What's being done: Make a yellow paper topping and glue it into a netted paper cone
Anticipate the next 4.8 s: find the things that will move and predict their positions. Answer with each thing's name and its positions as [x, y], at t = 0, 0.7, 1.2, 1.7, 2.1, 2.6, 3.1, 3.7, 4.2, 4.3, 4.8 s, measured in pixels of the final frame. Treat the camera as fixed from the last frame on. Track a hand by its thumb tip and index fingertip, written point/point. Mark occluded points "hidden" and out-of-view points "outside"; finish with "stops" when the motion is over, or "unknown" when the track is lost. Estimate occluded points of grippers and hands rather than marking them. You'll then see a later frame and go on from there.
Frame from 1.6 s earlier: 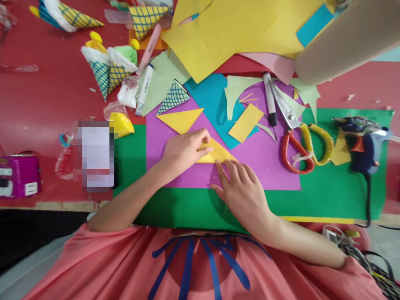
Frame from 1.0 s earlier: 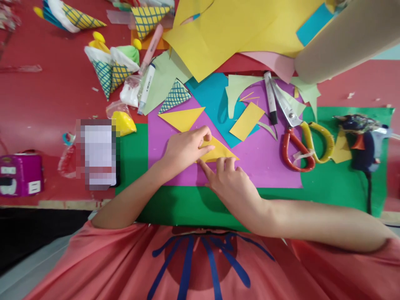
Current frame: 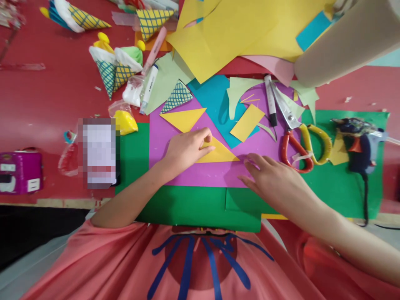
yellow folding paper: [219, 152] [217, 148] [212, 127] [222, 142] [222, 146] [224, 150] [225, 151] [221, 153] [222, 155] stops
left hand: [210, 147]/[206, 143] [210, 147]/[210, 146] [214, 134]/[210, 138] [213, 137]/[209, 140] [210, 139]/[211, 140] [207, 139]/[213, 133] [204, 140]/[211, 137] [211, 147]/[217, 136] [213, 143]/[218, 138] stops
right hand: [240, 174]/[245, 167] [230, 158]/[233, 160] [219, 148]/[233, 147] [226, 141]/[224, 133] [227, 142]/[222, 136] [230, 137]/[224, 134] [232, 140]/[224, 135] [234, 142]/[224, 146] [225, 144]/[222, 137] [224, 145]/[222, 138] [224, 144]/[224, 142]

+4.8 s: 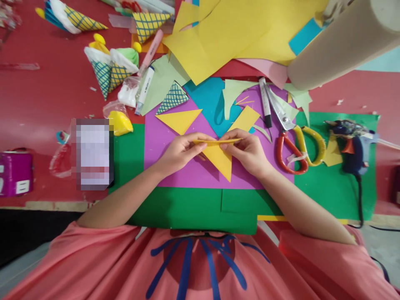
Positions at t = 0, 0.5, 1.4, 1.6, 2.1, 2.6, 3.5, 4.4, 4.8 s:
yellow folding paper: [219, 157] [220, 155] [217, 153] [216, 155] [224, 160] [213, 154] [220, 158] [220, 149] [217, 156]
left hand: [209, 144]/[214, 141] [206, 143]/[212, 140] [190, 142]/[199, 145] [188, 143]/[197, 147] [190, 143]/[193, 153] [197, 139]/[191, 151] [193, 135]/[197, 148] [209, 152]/[207, 153] [205, 157]/[217, 139]
right hand: [220, 145]/[220, 143] [223, 143]/[217, 141] [231, 142]/[226, 142] [241, 136]/[235, 140] [221, 146]/[222, 154] [236, 135]/[235, 146] [226, 146]/[217, 144] [233, 132]/[225, 134] [230, 132]/[226, 138]

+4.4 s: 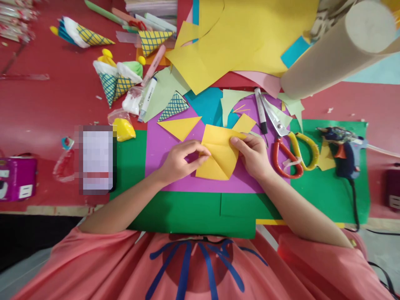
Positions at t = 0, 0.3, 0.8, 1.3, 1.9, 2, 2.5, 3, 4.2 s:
yellow folding paper: [219, 154] [216, 161] [210, 161] [207, 160] [207, 169] [207, 169] [207, 170] [207, 171] [208, 173]
scissors with red and yellow handles: [285, 138] [285, 138] [285, 138] [329, 148] [287, 179] [282, 178] [275, 176] [275, 177] [268, 177]
left hand: [208, 157]/[206, 158] [204, 162]/[216, 145] [199, 161]/[207, 136] [197, 164]/[207, 141] [195, 171]/[208, 147] [195, 171]/[208, 149] [195, 171]/[207, 149] [196, 172]/[209, 151] [196, 174]/[212, 153]
right hand: [230, 138]/[223, 141] [228, 139]/[224, 143] [285, 158]/[291, 132] [313, 164]/[321, 146] [278, 193]/[276, 170] [272, 192]/[269, 169] [264, 187]/[261, 166] [265, 189]/[261, 168] [259, 187]/[254, 168]

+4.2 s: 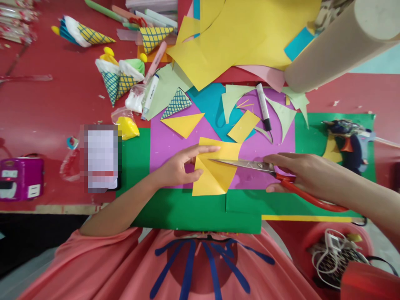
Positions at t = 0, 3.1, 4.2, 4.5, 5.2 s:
yellow folding paper: [214, 169] [211, 160] [223, 146] [220, 138] [213, 136]
scissors with red and yellow handles: [274, 172] [298, 143] [298, 140] stops
left hand: [201, 170]/[217, 149] [200, 156]/[205, 130] [214, 145]/[217, 133] [212, 145]/[215, 131] [198, 133]/[202, 120]
right hand: [265, 182]/[259, 164] [295, 155]/[303, 137] [230, 134]/[233, 115] [227, 143]/[230, 117] [226, 148]/[217, 148]

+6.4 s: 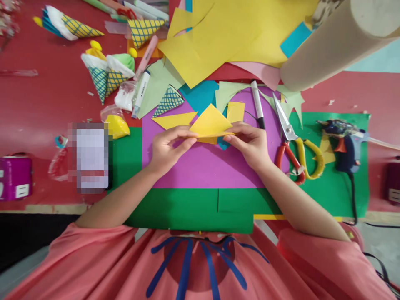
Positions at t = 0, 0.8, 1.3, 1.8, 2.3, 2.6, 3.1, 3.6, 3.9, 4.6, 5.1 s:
yellow folding paper: [211, 123] [213, 130] [213, 137] [213, 138] [213, 115] [214, 120] [216, 130] [207, 142] [201, 134] [213, 127] [211, 119]
left hand: [196, 139]/[194, 136] [205, 147]/[200, 131] [216, 155]/[211, 160] [213, 155]/[207, 167] [204, 134]/[198, 145] [205, 140]/[196, 150] [209, 153]/[198, 151] [195, 138]/[200, 131] [186, 129]/[190, 127] [190, 137]/[193, 129] [192, 131]/[186, 131]
right hand: [222, 137]/[223, 136] [225, 137]/[226, 121] [208, 153]/[210, 156] [231, 126]/[233, 141] [255, 112]/[238, 125] [246, 120]/[243, 106] [226, 138]/[221, 136] [222, 148]/[215, 150] [225, 142]/[219, 142] [234, 128]/[235, 126] [233, 128]/[235, 130]

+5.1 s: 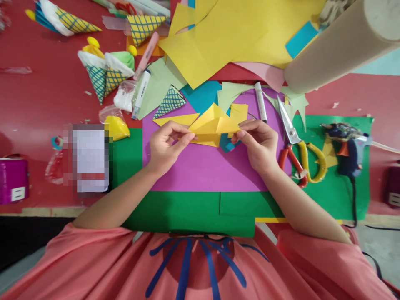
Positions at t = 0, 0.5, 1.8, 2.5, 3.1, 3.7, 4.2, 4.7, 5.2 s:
yellow folding paper: [214, 122] [215, 139] [203, 149] [201, 150] [200, 151] [201, 150] [204, 150] stops
left hand: [195, 134]/[188, 134] [197, 146]/[191, 147] [209, 157]/[198, 117] [209, 157]/[198, 114] [211, 158]/[197, 116] [211, 158]/[199, 117] [202, 148]/[196, 117] [198, 141]/[194, 120] [195, 135]/[189, 117]
right hand: [237, 132]/[239, 133] [224, 154]/[230, 123] [211, 156]/[214, 158] [212, 157]/[212, 159] [212, 156]/[213, 159] [215, 152]/[216, 158] [216, 152]/[219, 158] stops

